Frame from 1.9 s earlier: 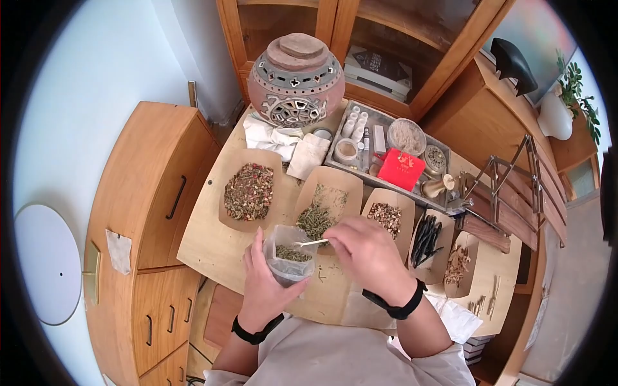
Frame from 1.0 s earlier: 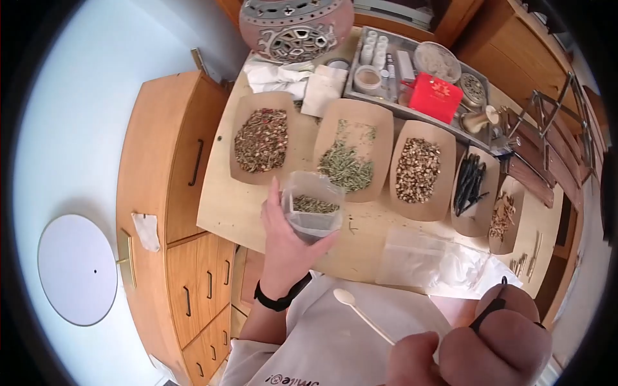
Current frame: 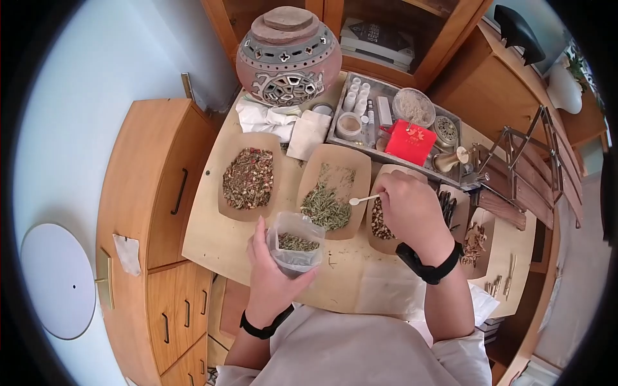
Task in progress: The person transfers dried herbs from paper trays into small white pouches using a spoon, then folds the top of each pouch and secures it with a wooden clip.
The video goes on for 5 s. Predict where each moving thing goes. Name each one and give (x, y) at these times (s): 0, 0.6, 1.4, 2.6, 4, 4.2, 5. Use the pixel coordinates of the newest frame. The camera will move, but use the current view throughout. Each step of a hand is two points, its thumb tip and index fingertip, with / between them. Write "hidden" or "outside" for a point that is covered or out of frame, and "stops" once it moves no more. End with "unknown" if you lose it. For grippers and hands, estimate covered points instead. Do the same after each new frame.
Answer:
small white spoon: (365, 199) (348, 207) (353, 179) (332, 221) (349, 210) (351, 195) (338, 206)
right hand: (388, 192)/(384, 192) (362, 206)/(361, 206) (374, 181)/(373, 180) (353, 217)/(351, 214) (373, 205)/(370, 206) (375, 195)/(371, 195) (357, 204)/(355, 202)

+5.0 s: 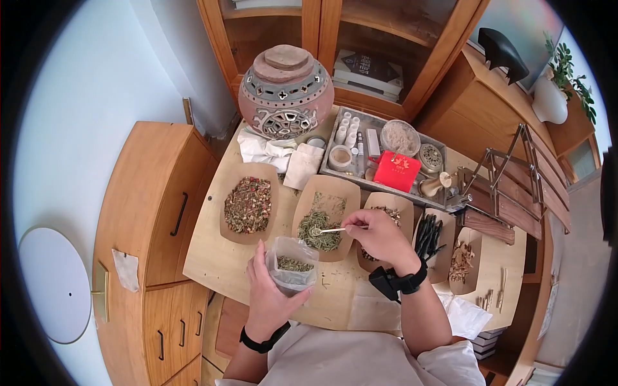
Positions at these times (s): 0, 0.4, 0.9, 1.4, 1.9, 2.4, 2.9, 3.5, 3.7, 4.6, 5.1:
small white spoon: (330, 231) (310, 258) (338, 211) (328, 229) (324, 239) (355, 221) (336, 237) (327, 241) (313, 248) (328, 233) (311, 255)
right hand: (347, 229)/(345, 227) (334, 249)/(330, 246) (360, 209)/(357, 209) (344, 227)/(341, 225) (341, 240)/(341, 236) (373, 222)/(371, 221) (351, 235)/(347, 233) (346, 242)/(343, 237) (339, 245)/(336, 241) (343, 233)/(341, 231) (336, 246)/(334, 243)

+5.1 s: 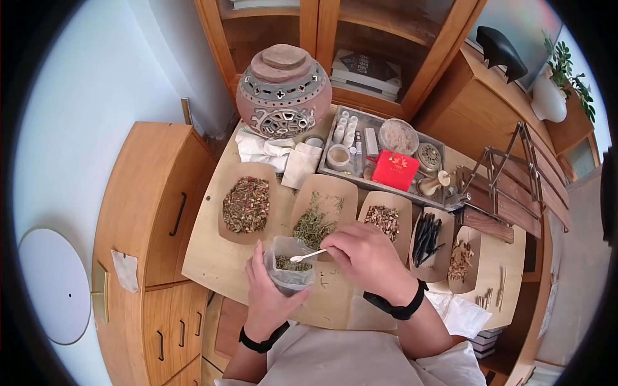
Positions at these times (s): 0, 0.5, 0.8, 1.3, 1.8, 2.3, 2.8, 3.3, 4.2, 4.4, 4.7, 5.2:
small white spoon: (309, 255) (315, 235) (316, 233) (331, 237) (334, 228) (340, 222) (330, 229) (300, 251) (327, 229) (330, 229) (311, 246) (340, 203)
right hand: (334, 246)/(333, 242) (336, 232)/(334, 231) (340, 231)/(337, 230) (350, 231)/(347, 231) (354, 223)/(350, 222) (358, 218)/(355, 218) (345, 229)/(341, 226) (326, 245)/(324, 242) (342, 228)/(338, 225) (345, 228)/(340, 225) (331, 242)/(328, 237) (357, 204)/(356, 203)

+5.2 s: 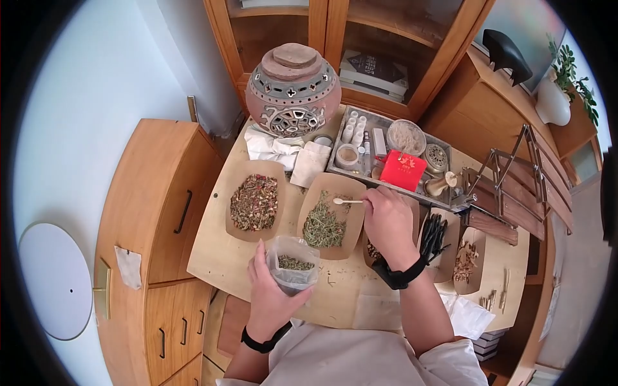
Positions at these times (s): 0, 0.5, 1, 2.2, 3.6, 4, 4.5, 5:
small white spoon: (349, 202) (335, 227) (320, 244) (330, 234) (333, 232) (339, 229) (333, 230) (340, 238)
right hand: (366, 203)/(365, 202) (351, 225)/(345, 223) (338, 243)/(335, 239) (350, 232)/(348, 230) (349, 230)/(344, 227) (354, 230)/(350, 228) (355, 236)/(352, 234) (356, 234)/(355, 233)

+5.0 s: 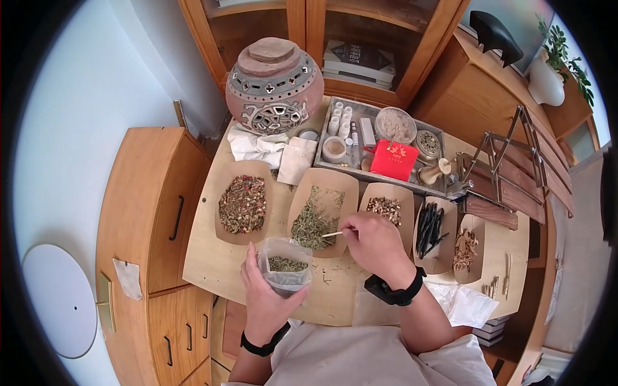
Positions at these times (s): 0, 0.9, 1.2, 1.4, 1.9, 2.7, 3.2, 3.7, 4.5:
small white spoon: (332, 234) (316, 245) (323, 226) (313, 239) (332, 229) (358, 206) (347, 198) (322, 218) (342, 185)
right hand: (348, 229)/(348, 229) (335, 239)/(333, 235) (343, 231)/(340, 228) (338, 234)/(334, 233) (352, 231)/(348, 228) (374, 206)/(370, 205) (368, 192)/(365, 194) (335, 212)/(333, 210) (361, 179)/(358, 178)

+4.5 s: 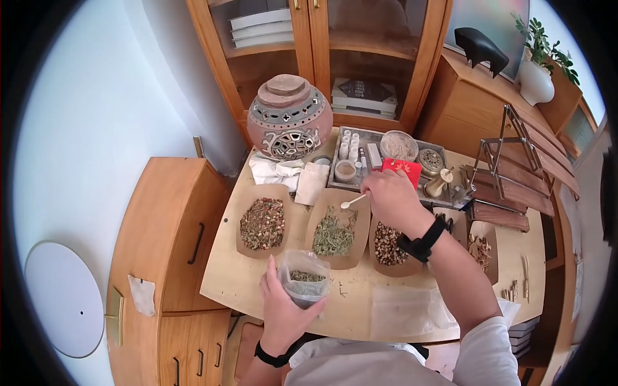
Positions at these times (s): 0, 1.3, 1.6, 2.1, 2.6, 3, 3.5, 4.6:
small white spoon: (353, 201) (318, 257) (364, 212) (341, 233) (335, 236) (316, 255) (338, 231) (367, 217)
right hand: (370, 193)/(368, 193) (335, 246)/(336, 246) (376, 205)/(377, 205) (353, 224)/(352, 225) (349, 229)/(347, 227) (340, 248)/(337, 246) (353, 227)/(353, 229) (382, 208)/(383, 211)

